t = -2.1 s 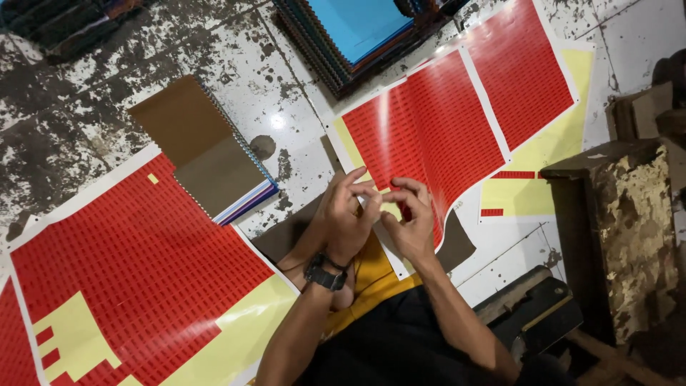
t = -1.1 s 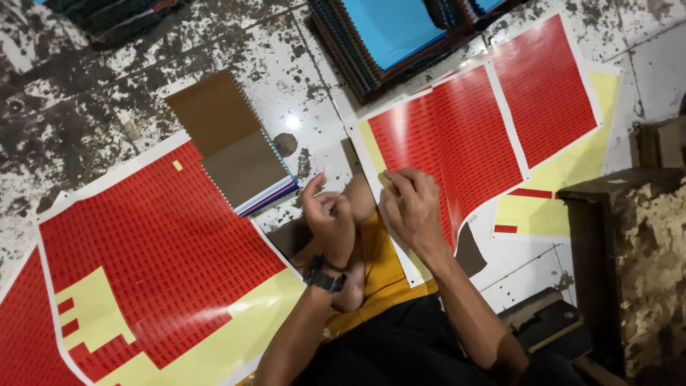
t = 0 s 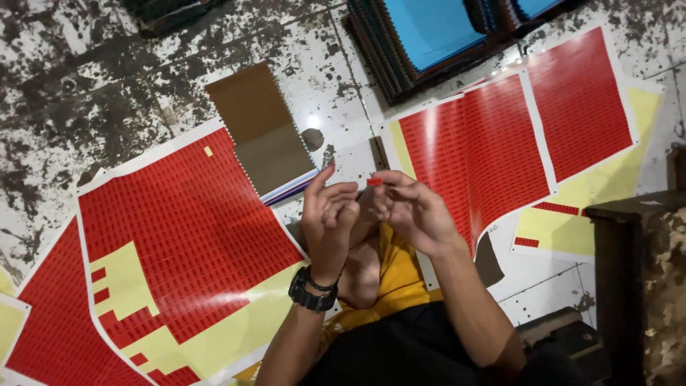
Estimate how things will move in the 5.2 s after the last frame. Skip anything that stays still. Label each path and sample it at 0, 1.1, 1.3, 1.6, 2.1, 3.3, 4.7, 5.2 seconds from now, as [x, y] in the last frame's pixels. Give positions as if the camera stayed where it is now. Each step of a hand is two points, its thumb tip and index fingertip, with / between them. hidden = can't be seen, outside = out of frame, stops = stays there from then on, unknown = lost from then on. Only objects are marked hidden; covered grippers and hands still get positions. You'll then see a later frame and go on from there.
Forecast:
small red sticker: [374, 182] hidden hidden [372, 152] [389, 154] [400, 156] [372, 145] [373, 145]
left hand: [354, 202]/[329, 167] [384, 186]/[387, 163] [386, 186]/[378, 156] [389, 186]/[365, 156] [403, 187]/[381, 148] [415, 188]/[398, 161] [391, 176]/[374, 152] [381, 170]/[368, 150]
right hand: [403, 191]/[376, 175] [394, 200]/[396, 194] [396, 194]/[399, 192] [393, 200]/[389, 178] [413, 200]/[438, 182] [424, 193]/[444, 183] [417, 194]/[422, 195] [421, 184]/[443, 172]

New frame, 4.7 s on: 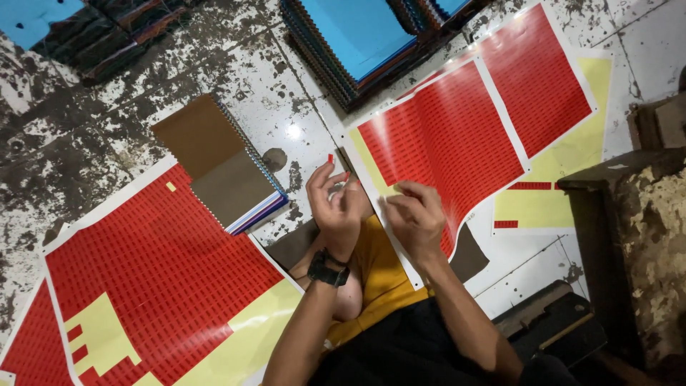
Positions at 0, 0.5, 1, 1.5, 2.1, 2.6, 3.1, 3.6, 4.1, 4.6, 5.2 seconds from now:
small red sticker: [330, 159] [330, 159] [333, 163] [334, 161] [330, 161] [298, 163] [174, 195] hidden hidden hidden [143, 142]
small red sticker: hidden hidden [328, 164] [327, 162] [320, 162] [288, 166] [191, 212] [181, 144] [176, 128] [173, 128] hidden
small red sticker: hidden hidden [345, 175] [347, 174] [344, 173] [313, 174] hidden hidden hidden hidden hidden
small red sticker: hidden hidden [354, 183] [356, 180] [354, 180] [322, 182] hidden hidden hidden hidden hidden
small red sticker: hidden hidden hidden [343, 219] [329, 218] [295, 230] hidden hidden hidden hidden [163, 182]
small red sticker: hidden hidden [346, 221] [347, 227] [334, 225] [300, 238] hidden hidden hidden hidden [166, 191]
left hand: [354, 186]/[333, 165] [342, 182]/[326, 164] [333, 183]/[325, 166] [321, 180]/[323, 164] [312, 179]/[318, 165] [271, 184]/[285, 167] [147, 217]/[189, 208] [159, 180]/[159, 161] [170, 171]/[169, 151] [171, 159]/[171, 137] [148, 168]/[114, 132]
right hand: [385, 199]/[389, 199] [386, 189]/[405, 173] [381, 193]/[386, 192] [386, 194]/[400, 177] [372, 197]/[378, 193] [327, 207]/[336, 184] [200, 212]/[198, 206] [192, 147]/[194, 146] [187, 127]/[187, 130] [190, 123]/[185, 113] [196, 132]/[198, 131]

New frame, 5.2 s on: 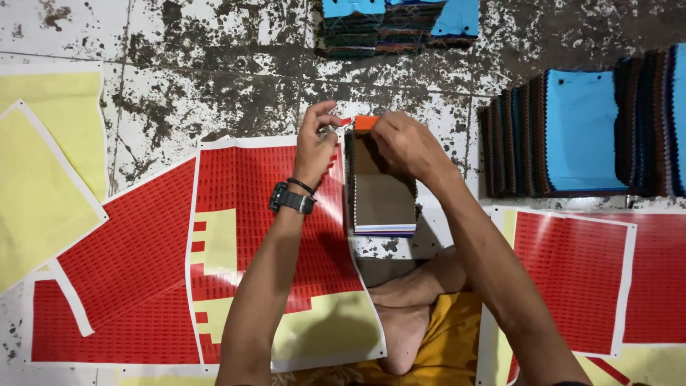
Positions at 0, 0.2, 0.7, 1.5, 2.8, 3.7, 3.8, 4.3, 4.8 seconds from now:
small red sticker: [345, 121] [357, 127] [364, 122] [363, 121] hidden hidden hidden hidden hidden
small red sticker: hidden hidden hidden hidden hidden [342, 124] [347, 124] [367, 127] [365, 125]
left hand: [331, 140]/[334, 103] [332, 145]/[343, 106] [344, 146]/[353, 108] [346, 137]/[360, 130] [338, 133]/[353, 122] [325, 129]/[334, 99] [326, 122]/[330, 93] [338, 123]/[353, 102] [347, 140]/[360, 128]
right hand: [377, 136]/[379, 136] [370, 138]/[367, 132] [374, 135]/[370, 135] [374, 130]/[376, 122] [372, 128]/[369, 133] [376, 121]/[382, 127] [376, 134]/[380, 135] [372, 129]/[369, 131] [370, 129]/[366, 129]

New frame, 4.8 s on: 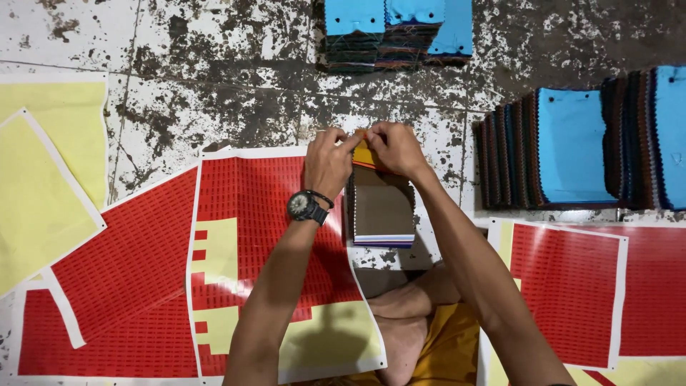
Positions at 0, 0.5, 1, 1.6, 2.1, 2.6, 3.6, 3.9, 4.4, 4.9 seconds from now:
small red sticker: hidden hidden [352, 154] [362, 134] [363, 133] hidden hidden hidden hidden hidden
small red sticker: hidden hidden [350, 162] hidden hidden hidden [362, 135] [361, 134] [362, 135] hidden
left hand: [346, 150]/[359, 139] [340, 148]/[354, 133] [354, 117]/[363, 111] [339, 136]/[346, 129] [346, 145]/[357, 140] [337, 125]/[342, 116] [338, 142]/[349, 137] [344, 145]/[359, 137] [330, 140]/[343, 131] [351, 110]/[368, 103]
right hand: [369, 141]/[365, 140] [372, 136]/[376, 135] [363, 154]/[357, 149] [366, 138]/[363, 138] [372, 148]/[374, 142] [380, 143]/[382, 143] [371, 141]/[368, 142] [370, 148]/[369, 147] [379, 132]/[384, 139] [362, 160]/[356, 156]

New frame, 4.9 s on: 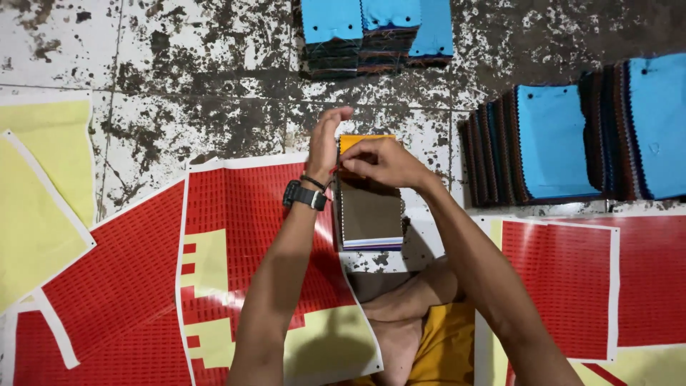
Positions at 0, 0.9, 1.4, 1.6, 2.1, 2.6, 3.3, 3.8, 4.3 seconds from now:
fabric swatch book: [371, 193] [370, 192] [371, 192] [371, 192] [370, 193] [370, 193] [366, 196] [413, 207] [413, 207]
red sticker sheet: [550, 293] [550, 293] [550, 293] [550, 293] [550, 293] [550, 293] [550, 293] [577, 302] [574, 293]
small red sticker: [336, 169] [349, 142] [348, 143] [350, 142] hidden hidden hidden hidden hidden
left hand: [336, 116]/[352, 108] [324, 153]/[336, 148] [334, 155]/[343, 147] [323, 150]/[333, 139] [338, 149]/[344, 156] [337, 141]/[344, 155] [346, 161]/[351, 153] [430, 196]/[444, 183] [519, 317]/[531, 276]
right hand: [347, 166]/[341, 162] [354, 144]/[352, 146] [370, 143]/[366, 134] [367, 143]/[368, 143] [373, 182]/[362, 150] [362, 173]/[358, 142] [376, 245]/[368, 226] [518, 254]/[525, 237] [519, 288]/[540, 288]

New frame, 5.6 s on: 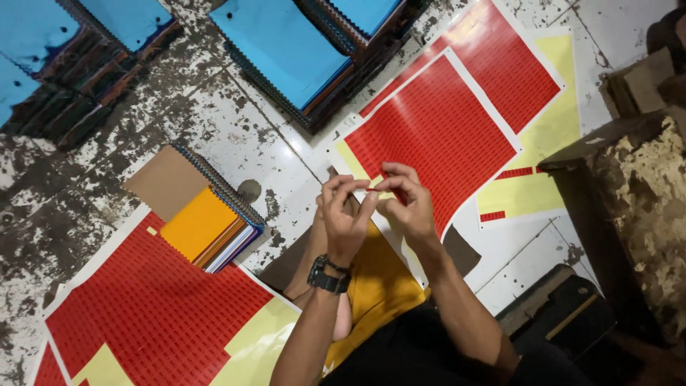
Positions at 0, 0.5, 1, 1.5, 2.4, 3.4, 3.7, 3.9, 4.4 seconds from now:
small red sticker: [371, 190] [363, 174] [338, 164] [339, 170] [333, 158] [309, 151] [297, 153] [289, 158] [281, 163]
left hand: [378, 195]/[369, 184] [365, 195]/[359, 163] [361, 186]/[337, 161] [353, 189]/[330, 162] [357, 180]/[324, 150] [349, 175]/[314, 151] [338, 174]/[305, 149] [319, 171]/[290, 155] [285, 177]/[275, 160]
right hand: [377, 202]/[378, 188] [367, 179]/[375, 179] [370, 190]/[371, 170] [361, 180]/[368, 178] [372, 182]/[375, 164] [360, 175]/[374, 161] [361, 171]/[362, 169] [349, 183]/[357, 178] [354, 167]/[368, 153]

